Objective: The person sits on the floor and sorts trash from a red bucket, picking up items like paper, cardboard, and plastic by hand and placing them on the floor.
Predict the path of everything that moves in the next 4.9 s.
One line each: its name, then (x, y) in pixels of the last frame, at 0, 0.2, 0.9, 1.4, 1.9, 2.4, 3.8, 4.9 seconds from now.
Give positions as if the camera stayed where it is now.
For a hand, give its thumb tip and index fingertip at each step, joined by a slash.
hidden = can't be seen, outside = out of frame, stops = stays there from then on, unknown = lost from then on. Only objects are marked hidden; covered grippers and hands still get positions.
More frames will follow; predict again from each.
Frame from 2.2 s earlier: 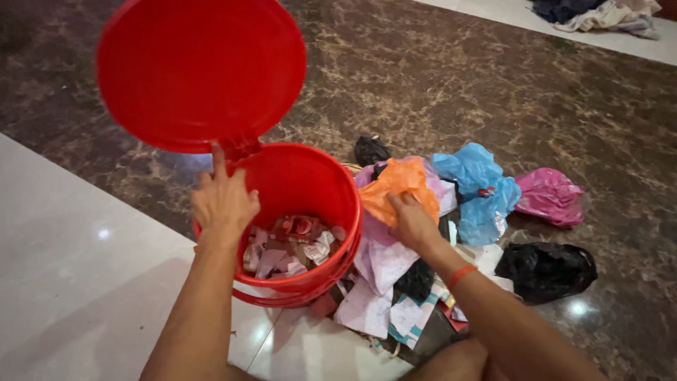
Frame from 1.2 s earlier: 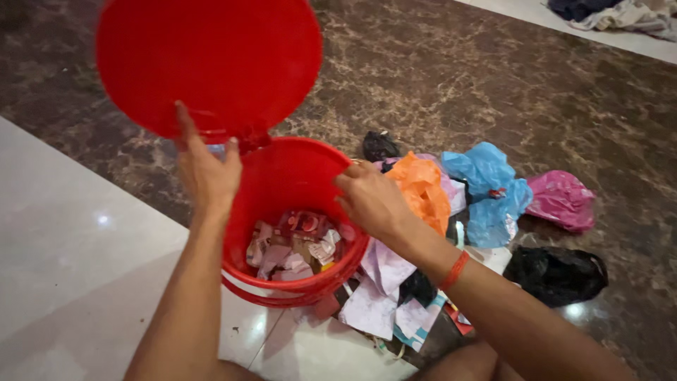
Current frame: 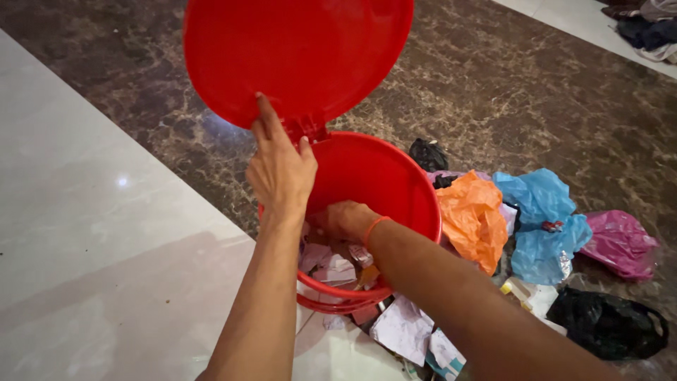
red bucket with hinged lid: (347, 208) (347, 210) (344, 209) (339, 206) (338, 211) (339, 204) (335, 206) (332, 207)
small red printed carton: hidden hidden (345, 260) (328, 206) (381, 193) (412, 194) (467, 182) (481, 203)
left hand: (304, 139)/(254, 92) (304, 141)/(254, 94) (307, 146)/(273, 104) (314, 139)/(294, 123) (307, 129)/(276, 104) (306, 136)/(275, 105) (301, 138)/(259, 101) (297, 140)/(258, 105)
right hand: (318, 239)/(316, 230) (317, 236)/(323, 237) (332, 246)/(329, 236) (338, 170)/(335, 153) (385, 175)/(387, 154) (434, 181)/(434, 180) (483, 192)/(481, 172) (476, 212)/(493, 218)

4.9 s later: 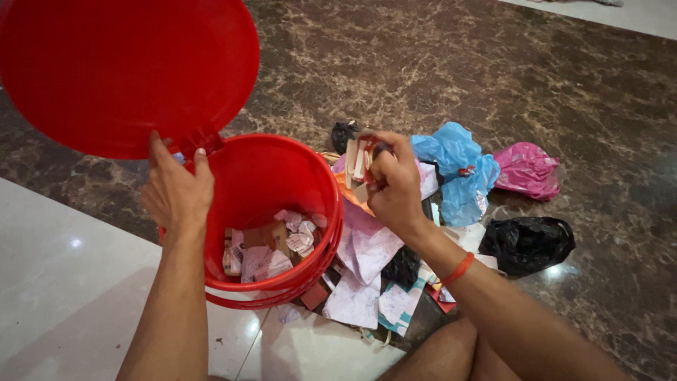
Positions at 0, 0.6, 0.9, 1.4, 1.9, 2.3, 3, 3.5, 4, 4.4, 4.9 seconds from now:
small red printed carton: (360, 165) (369, 166) (375, 166) (348, 146) (341, 160) (343, 161) (402, 197) (389, 205) (405, 246) hidden hidden
left hand: (199, 154)/(149, 132) (200, 146)/(154, 131) (200, 145)/(154, 130) (201, 145)/(157, 130) (201, 145)/(157, 130) (204, 147)/(162, 132) (204, 148)/(160, 132) (204, 145)/(160, 130) (201, 143)/(156, 127) (202, 142)/(152, 124) (207, 140)/(155, 123)
right hand: (371, 175)/(382, 176) (338, 195)/(382, 150) (342, 186)/(376, 170) (374, 154)/(366, 148) (351, 176)/(353, 165) (350, 178)/(359, 166) (398, 195)/(399, 196) (394, 206)/(385, 193) (355, 174)/(349, 161) (281, 168)/(269, 159) (298, 214)/(301, 201)

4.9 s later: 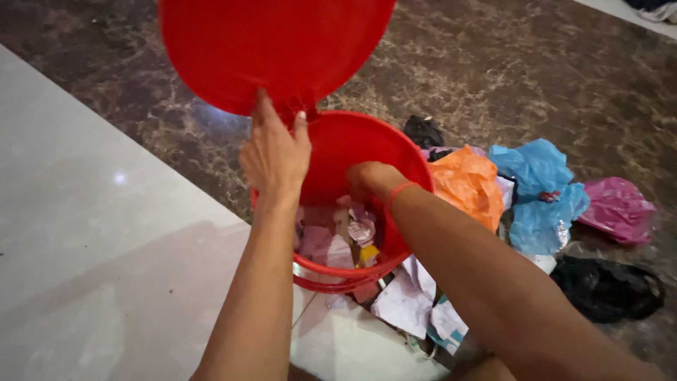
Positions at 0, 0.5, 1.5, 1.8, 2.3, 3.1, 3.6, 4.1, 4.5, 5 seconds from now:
brown cardboard piece: (327, 218) (327, 218) (317, 217) (310, 210) (335, 230) (320, 253) (323, 249) (316, 242) (311, 240) (306, 198)
left hand: (301, 115)/(256, 86) (294, 118)/(255, 88) (294, 118)/(259, 89) (296, 121)/(260, 91) (293, 123)/(259, 94) (293, 123)/(263, 95) (293, 126)/(265, 99) (279, 136)/(265, 99) (277, 133)/(264, 98) (282, 128)/(265, 95)
right hand: (355, 206)/(359, 194) (351, 229)/(353, 220) (323, 200)/(329, 202) (310, 169)/(297, 174) (349, 217)/(353, 210) (326, 253)/(334, 247) (318, 210)/(325, 222) (319, 226)/(326, 226) (320, 241)/(323, 233) (305, 236)/(293, 220)

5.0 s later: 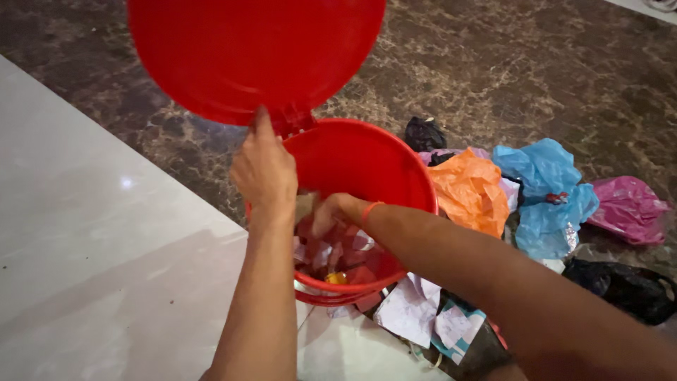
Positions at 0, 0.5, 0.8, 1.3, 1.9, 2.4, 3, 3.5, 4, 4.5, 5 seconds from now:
red bucket with hinged lid: (341, 198) (338, 197) (337, 197) (337, 198) (333, 199) (326, 198) (328, 203) (323, 198) (328, 194) stops
small white paper scrap: hidden (291, 198) (291, 207) (292, 199) (293, 190) (337, 162) (346, 171) (413, 165) (485, 197) (462, 215) hidden
brown cardboard piece: (305, 206) (306, 211) (307, 215) (308, 220) (306, 218) (347, 217) (355, 218) stops
left hand: (276, 138)/(257, 105) (279, 139)/(260, 107) (279, 138)/(260, 105) (279, 140)/(260, 108) (276, 142)/(260, 108) (270, 144)/(256, 108) (277, 149)/(260, 106) (293, 173)/(270, 125) (304, 182)/(267, 125) (296, 181)/(266, 129) (297, 177)/(263, 129)
right hand: (304, 246)/(292, 228) (292, 217)/(279, 201) (286, 210)/(280, 208) (281, 194)/(271, 193) (292, 200)/(293, 201) (340, 172)/(331, 169) (358, 173)/(342, 167) (415, 168)/(407, 164) (475, 195)/(480, 198) (459, 226)/(453, 203) (450, 190)/(447, 178)

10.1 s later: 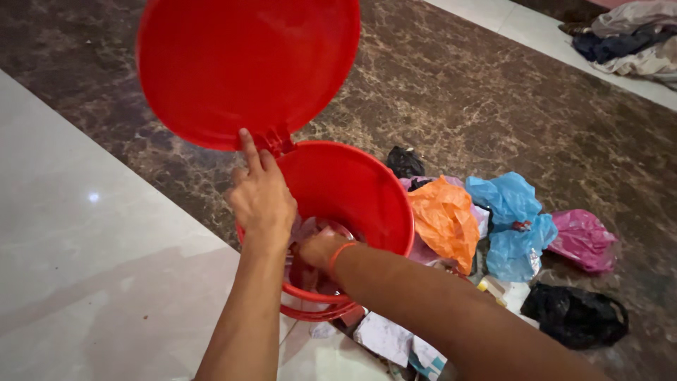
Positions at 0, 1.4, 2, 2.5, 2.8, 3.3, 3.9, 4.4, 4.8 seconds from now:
red bucket with hinged lid: (325, 217) (326, 218) (322, 216) (321, 216) (319, 216) (316, 215) (315, 212) (311, 211) (310, 211)
folded white paper: hidden hidden hidden hidden hidden (311, 242) (321, 204) (323, 200) (348, 187)

